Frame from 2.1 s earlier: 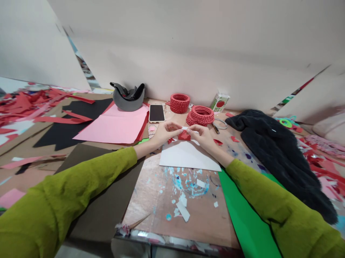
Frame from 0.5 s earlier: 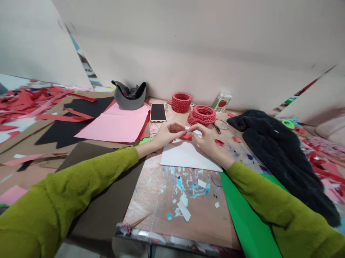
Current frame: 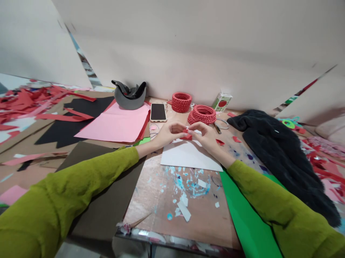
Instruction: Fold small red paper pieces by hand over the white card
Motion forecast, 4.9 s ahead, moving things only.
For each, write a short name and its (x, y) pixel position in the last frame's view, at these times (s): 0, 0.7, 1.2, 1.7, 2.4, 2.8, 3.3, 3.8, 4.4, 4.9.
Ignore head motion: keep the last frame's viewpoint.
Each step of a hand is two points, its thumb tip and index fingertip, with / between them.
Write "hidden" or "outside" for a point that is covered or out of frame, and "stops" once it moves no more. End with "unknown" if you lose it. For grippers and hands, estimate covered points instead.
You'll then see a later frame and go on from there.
right hand: (189, 132)/(189, 130) (189, 131)/(189, 133) (189, 130)/(190, 134) (188, 130)/(190, 139) (187, 134)/(189, 142) (185, 134)/(186, 139) (188, 132)/(189, 135) stops

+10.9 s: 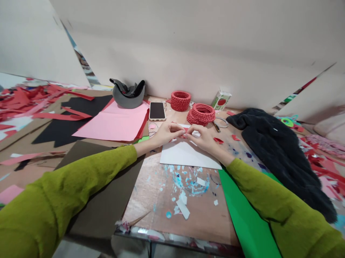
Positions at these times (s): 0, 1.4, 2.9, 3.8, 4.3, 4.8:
left hand: (186, 134)/(186, 134) (182, 127)/(184, 122) (185, 129)/(186, 129) (185, 131)/(186, 131) (184, 130)/(185, 130) (186, 132)/(188, 131)
right hand: (184, 134)/(187, 137) (190, 129)/(188, 128) (188, 130)/(186, 129) stops

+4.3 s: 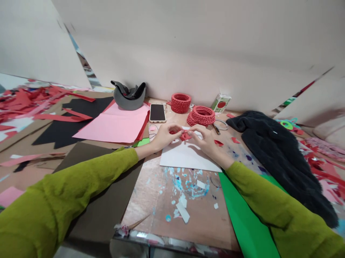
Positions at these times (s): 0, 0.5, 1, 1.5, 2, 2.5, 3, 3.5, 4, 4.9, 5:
right hand: (189, 133)/(188, 135) (187, 134)/(188, 133) (189, 131)/(191, 132) (189, 132)/(188, 131) (190, 132)/(189, 133) (187, 135)/(184, 127) (190, 133)/(187, 130) (190, 137)/(186, 135) stops

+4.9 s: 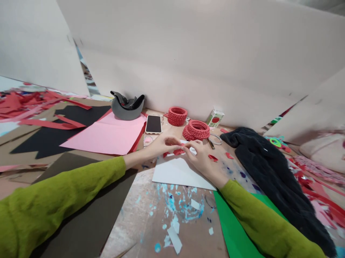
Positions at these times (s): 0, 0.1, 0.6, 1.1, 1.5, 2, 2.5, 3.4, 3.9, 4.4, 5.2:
left hand: (182, 149)/(183, 147) (182, 151)/(184, 149) (181, 145)/(182, 142) (182, 148)/(183, 145) (182, 149)/(182, 146) (182, 148)/(182, 143) (181, 139)/(181, 143) (181, 144)/(180, 141) (181, 144)/(180, 142) (181, 143)/(181, 141) (182, 148)/(182, 145)
right hand: (184, 148)/(183, 151) (184, 148)/(182, 150) (187, 147)/(183, 147) (184, 145)/(185, 144) (184, 146)/(185, 146) (184, 145)/(184, 145) (186, 145)/(185, 144) (185, 145)/(183, 145) (184, 145)/(182, 146) (187, 147)/(184, 146) (183, 148)/(182, 148)

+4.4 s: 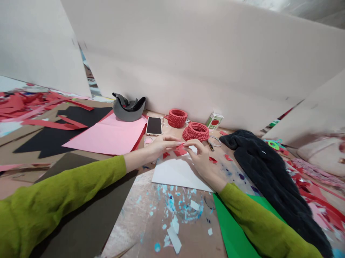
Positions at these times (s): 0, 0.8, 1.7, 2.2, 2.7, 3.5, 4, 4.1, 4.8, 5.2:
left hand: (181, 144)/(181, 142) (182, 149)/(182, 147) (183, 152)/(183, 151) (180, 148)/(181, 144) (182, 147)/(182, 144) (182, 148)/(182, 145) (182, 148)/(183, 146) (183, 149)/(184, 146) (184, 147)/(183, 146) (184, 146)/(182, 144)
right hand: (187, 148)/(184, 147) (183, 149)/(182, 149) (182, 148)/(185, 156) (187, 145)/(186, 144) (187, 148)/(184, 147) (186, 148)/(184, 149) (184, 148)/(187, 143) (184, 148)/(187, 144) (188, 144)/(184, 151) (180, 151)/(180, 154)

